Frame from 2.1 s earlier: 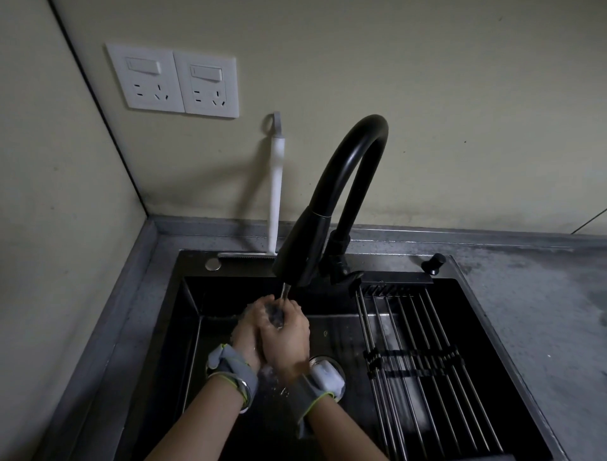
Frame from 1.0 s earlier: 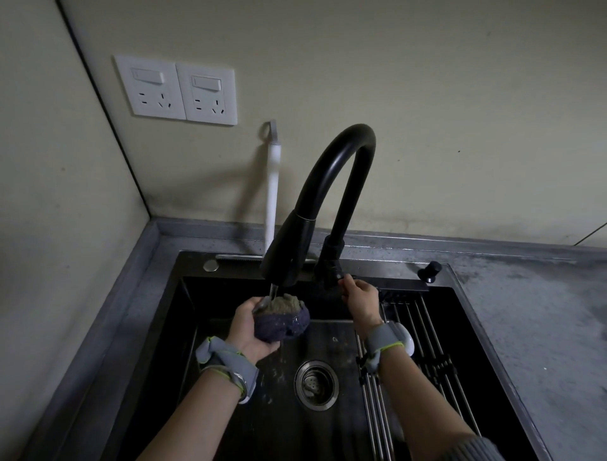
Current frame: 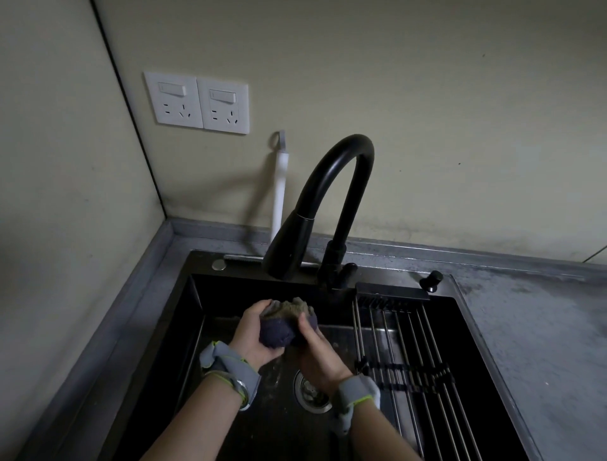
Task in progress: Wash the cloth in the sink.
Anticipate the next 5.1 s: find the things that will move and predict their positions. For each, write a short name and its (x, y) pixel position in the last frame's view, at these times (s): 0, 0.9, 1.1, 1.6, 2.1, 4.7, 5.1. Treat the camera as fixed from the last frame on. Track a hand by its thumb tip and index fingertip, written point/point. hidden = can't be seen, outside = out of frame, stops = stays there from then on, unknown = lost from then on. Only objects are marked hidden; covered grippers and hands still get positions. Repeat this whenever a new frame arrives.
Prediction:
purple and gray cloth: (286, 323) (292, 358) (292, 366) (284, 349) (281, 334) hidden hidden
left hand: (278, 301)/(285, 309) (293, 341)/(274, 345) (299, 358)/(278, 347) (280, 324)/(273, 304) (278, 304)/(287, 321) unknown
right hand: (297, 314)/(286, 303) (288, 332)/(282, 329) (288, 338)/(276, 344) (286, 329)/(286, 322) (250, 327)/(259, 331) unknown

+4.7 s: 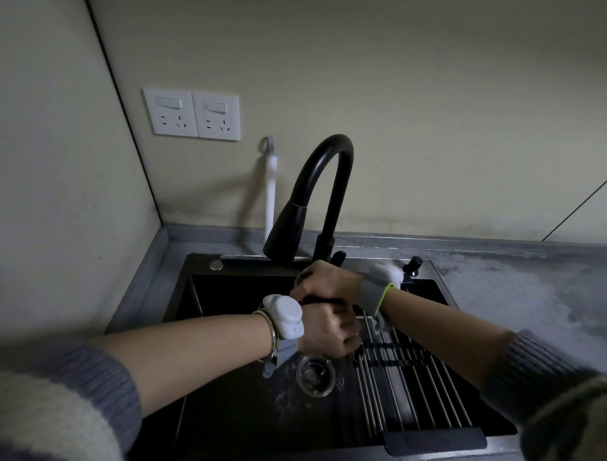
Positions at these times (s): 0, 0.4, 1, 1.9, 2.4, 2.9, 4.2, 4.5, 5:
purple and gray cloth: hidden hidden (337, 311) (345, 362) (360, 426) (417, 452) (481, 363) (467, 389) (450, 368)

